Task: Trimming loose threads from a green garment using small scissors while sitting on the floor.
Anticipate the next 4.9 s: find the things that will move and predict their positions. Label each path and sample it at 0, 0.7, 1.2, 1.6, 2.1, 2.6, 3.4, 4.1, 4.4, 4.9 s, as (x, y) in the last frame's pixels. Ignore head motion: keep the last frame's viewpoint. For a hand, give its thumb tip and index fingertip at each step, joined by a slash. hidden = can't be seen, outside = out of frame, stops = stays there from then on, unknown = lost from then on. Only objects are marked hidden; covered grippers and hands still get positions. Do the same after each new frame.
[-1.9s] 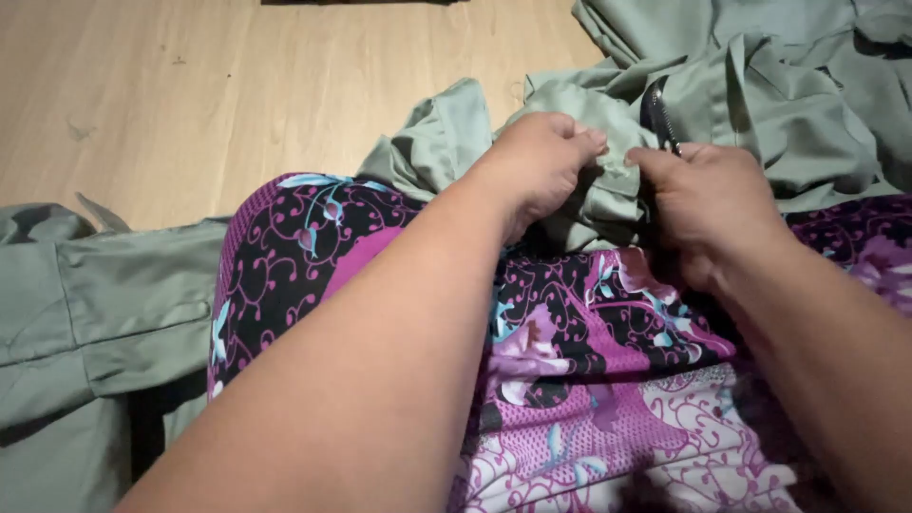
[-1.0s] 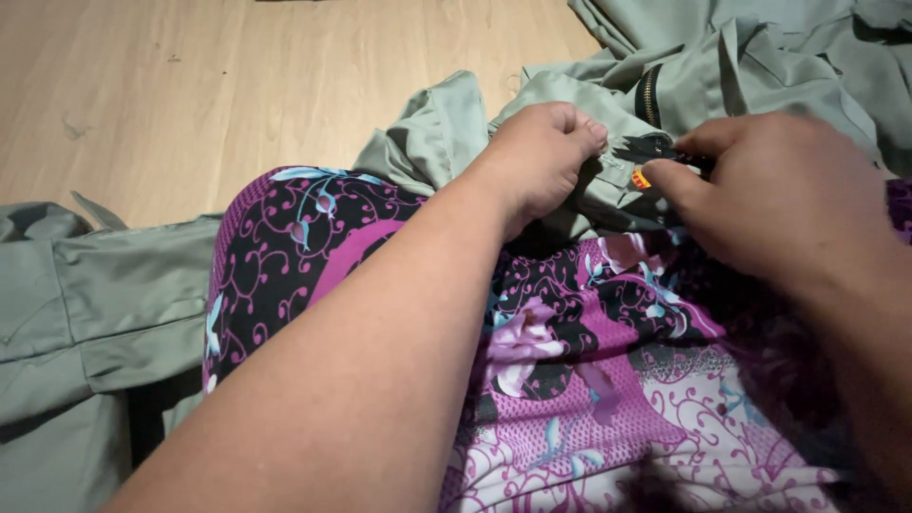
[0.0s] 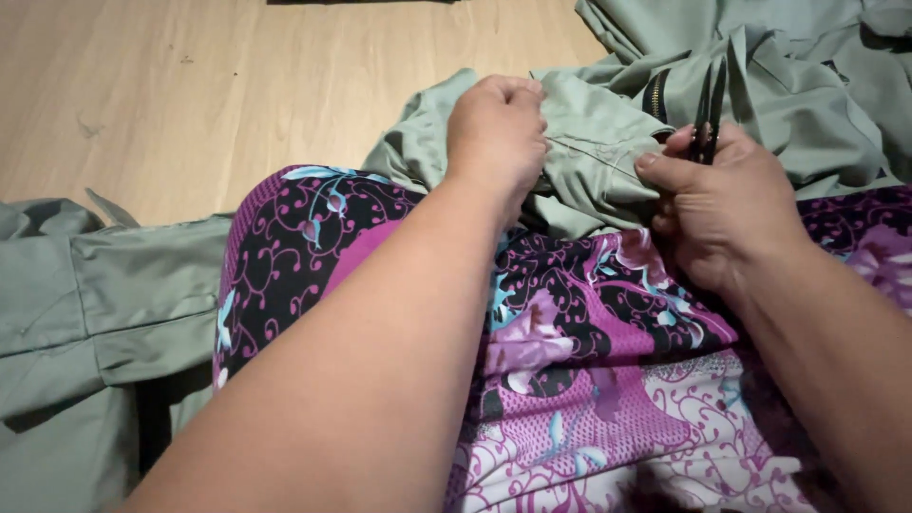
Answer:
black thread snips: (705, 125) (688, 131) (714, 118) (707, 124) (705, 124) (687, 128) (655, 146) (660, 128) (669, 128) (643, 152)
left hand: (526, 93)/(548, 93) (602, 148)/(603, 153) (467, 81)/(495, 61) (643, 169)/(622, 135) (593, 144)/(609, 152) (592, 154)/(594, 161) (604, 161)/(604, 166) (537, 128)/(567, 134) (520, 65)/(530, 67) (542, 146)/(569, 136)
right hand: (636, 159)/(676, 143) (624, 169)/(665, 154) (644, 162)/(685, 144) (640, 156)/(678, 145) (637, 161)/(676, 146) (674, 141)/(699, 120) (648, 157)/(670, 139) (622, 158)/(669, 134) (632, 159)/(680, 135) (639, 165)/(649, 171)

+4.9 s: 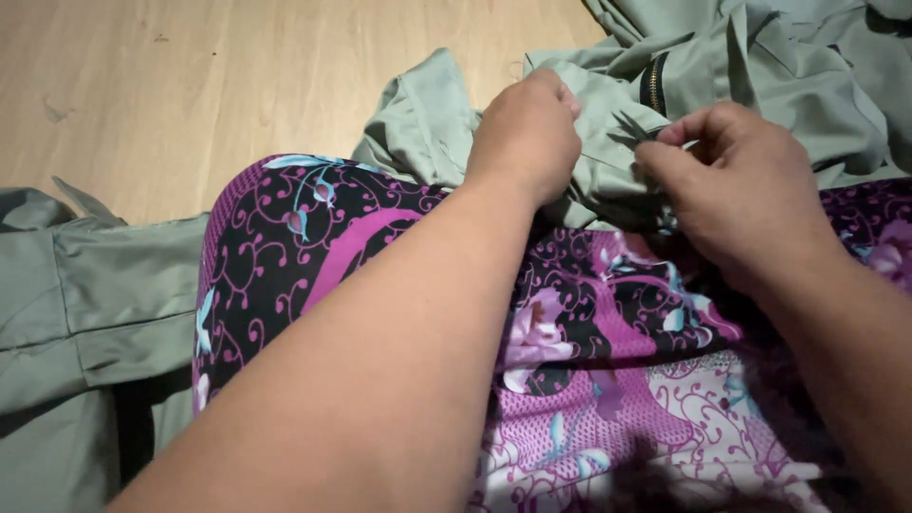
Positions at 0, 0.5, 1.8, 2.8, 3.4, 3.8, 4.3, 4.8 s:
black thread snips: (648, 138) (644, 161) (702, 112) (726, 112) (719, 113) (707, 121) (552, 114) (543, 113)
green garment with zipper and yellow patch: (613, 107) (616, 109) (620, 119) (640, 123) (634, 122) (630, 122) (569, 77) (569, 72)
left hand: (541, 132)/(568, 122) (596, 146)/(582, 155) (534, 117)/(522, 85) (434, 34)/(458, 38) (525, 105)/(523, 109) (516, 72)/(526, 103) (514, 85)/(514, 101) (503, 90)/(515, 102)
right hand: (644, 152)/(654, 158) (640, 178)/(662, 152) (656, 140)/(686, 139) (679, 134)/(707, 140) (676, 135)/(698, 136) (669, 143)/(694, 147) (552, 126)/(589, 129) (547, 134)/(583, 139)

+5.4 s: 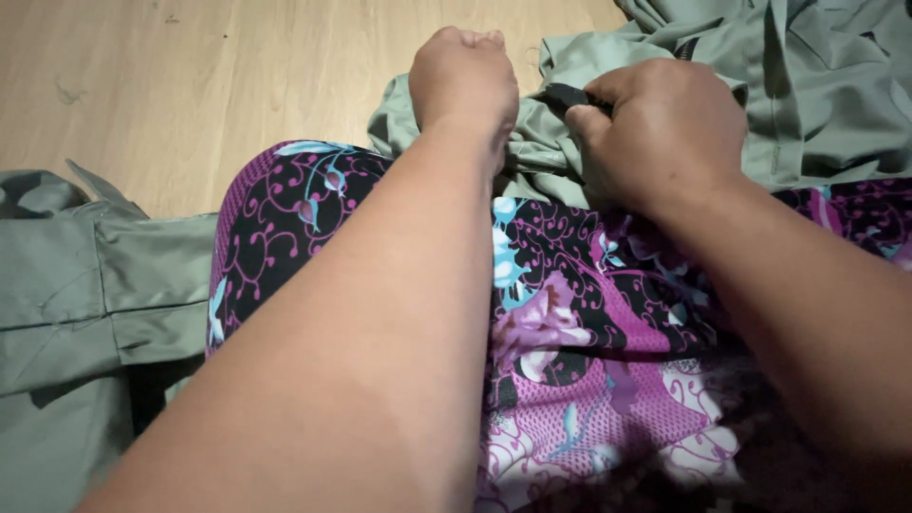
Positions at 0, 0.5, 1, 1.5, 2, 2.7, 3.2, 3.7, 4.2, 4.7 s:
black thread snips: (573, 97) (573, 95) (644, 118) (653, 118) stops
green garment with zipper and yellow patch: (598, 60) (596, 59) (634, 77) (639, 71) (641, 71) (646, 75) (638, 71) (641, 72) (633, 71) (627, 72)
left hand: (491, 41)/(498, 62) (524, 34)/(533, 47) (502, 155)/(498, 130) (448, 19)/(467, 26) outside (409, 24)/(405, 29) (531, 112)/(528, 110) (484, 9)/(479, 25) (94, 37)/(93, 65) (113, 148)/outside
right hand: (574, 110)/(589, 116) (574, 106)/(597, 128) (629, 128)/(652, 108) (637, 127)/(657, 109) (643, 125)/(658, 112) (634, 132)/(647, 120) (635, 133)/(650, 118) (637, 132)/(653, 116) (639, 130)/(659, 114) (635, 136)/(661, 115)

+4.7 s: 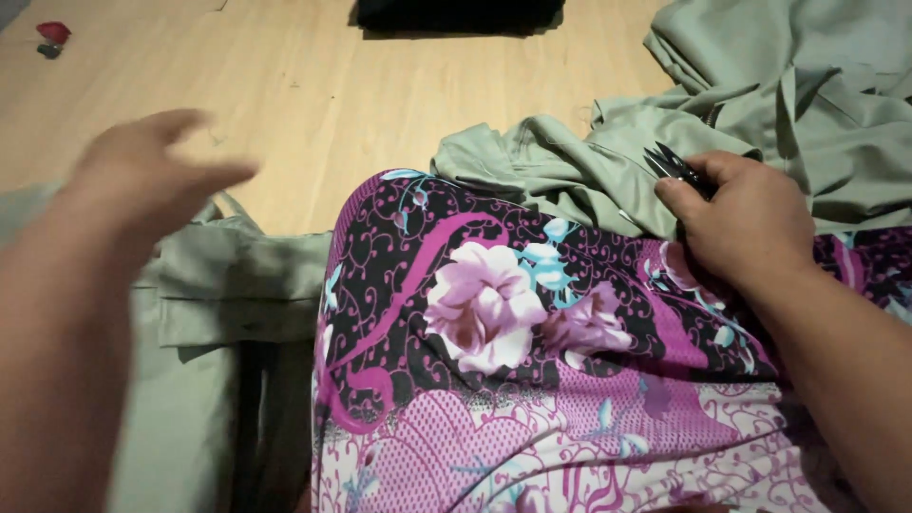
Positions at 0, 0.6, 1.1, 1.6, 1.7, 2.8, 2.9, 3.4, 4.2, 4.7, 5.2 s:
black thread snips: (680, 170) (676, 174) (672, 172) (671, 173) (670, 173) (669, 180) (675, 179) (775, 141) (747, 159) (746, 145) (784, 134)
green garment with zipper and yellow patch: (656, 131) (662, 130) (657, 129) (655, 133) (654, 133) (652, 137) (656, 133) (672, 157) (676, 156) (676, 150) (687, 150)
left hand: (262, 181)/(187, 120) (410, 144)/(424, 131) (488, 148)/(465, 153) (450, 93)/(452, 97) (451, 105)/(456, 92) (299, 129)/(214, 51) (273, 139)/(227, 95) (572, 151)/(560, 113) (667, 215)/(668, 207) (689, 198)/(698, 200) (675, 183)/(671, 192)
right hand: (662, 182)/(688, 165) (659, 182)/(683, 166) (656, 182)/(681, 166) (655, 183)/(682, 164) (655, 184)/(680, 166) (653, 190)/(677, 173) (658, 188)/(681, 172) (733, 161)/(752, 170) (711, 209)/(728, 194) (723, 186)/(731, 178) (732, 174)/(748, 171)

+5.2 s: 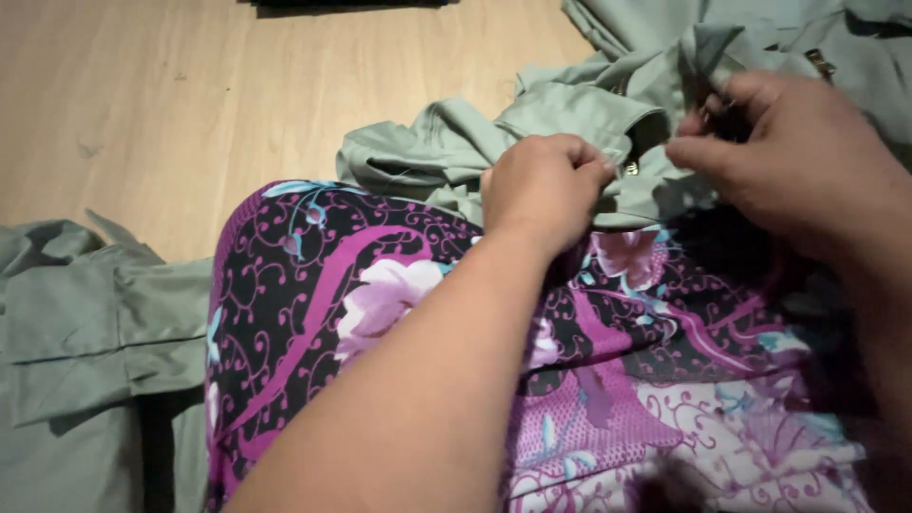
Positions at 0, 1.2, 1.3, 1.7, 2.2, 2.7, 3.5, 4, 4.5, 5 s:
black thread snips: (717, 103) (690, 140) (688, 142) (678, 127) (670, 118) (648, 126) (646, 112) (626, 127) (636, 119) (587, 124)
green garment with zipper and yellow patch: (620, 125) (620, 127) (614, 155) (602, 145) (592, 143) (583, 146) (581, 155) (580, 146) (591, 113) (604, 80)
left hand: (610, 162)/(607, 172) (610, 180)/(580, 168) (570, 136)/(567, 157) (539, 104)/(554, 136) (552, 118)/(565, 134) (545, 151)/(520, 116) (550, 132)/(555, 122) (541, 152)/(569, 115) (571, 128)/(561, 115) (536, 93)/(523, 104)
right hand: (668, 150)/(683, 144) (674, 142)/(683, 155) (653, 163)/(672, 153) (629, 141)/(642, 125) (618, 130)/(636, 137) (604, 146)/(617, 153) (603, 117)/(608, 129) (586, 145)/(598, 161) (584, 140)/(606, 153) (586, 132)/(587, 99)

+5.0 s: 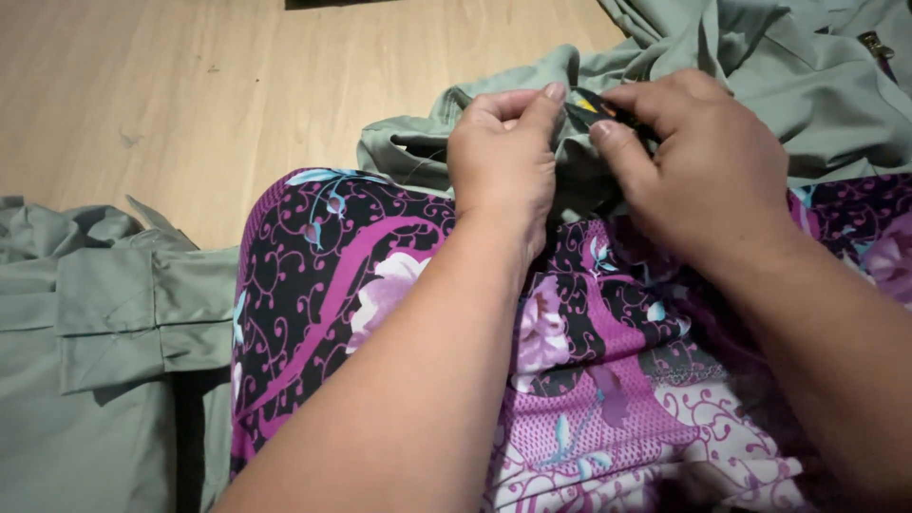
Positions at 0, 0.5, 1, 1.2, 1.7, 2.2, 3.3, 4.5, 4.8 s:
black thread snips: (607, 117) (609, 114) (606, 111) (617, 98) (754, 117) hidden (709, 82) (625, 222) (619, 225)
green garment with zipper and yellow patch: (627, 71) (622, 68) (615, 71) (622, 70) (666, 126) (674, 122) (640, 119) (630, 121) (625, 121)
left hand: (555, 86)/(542, 96) (591, 99)/(560, 105) (601, 103)/(573, 109) (585, 99)/(563, 108) (572, 168)/(599, 148) (618, 194)/(619, 193) (583, 111)/(572, 120) (497, 115)/(506, 116) (510, 147)/(511, 145)
right hand: (605, 125)/(609, 91) (595, 129)/(602, 93) (602, 121)/(604, 96) (617, 112)/(616, 96) (728, 157)/(731, 131) (729, 75)/(739, 90) (692, 101)/(709, 58) (615, 244)/(607, 205) (605, 243)/(601, 210)

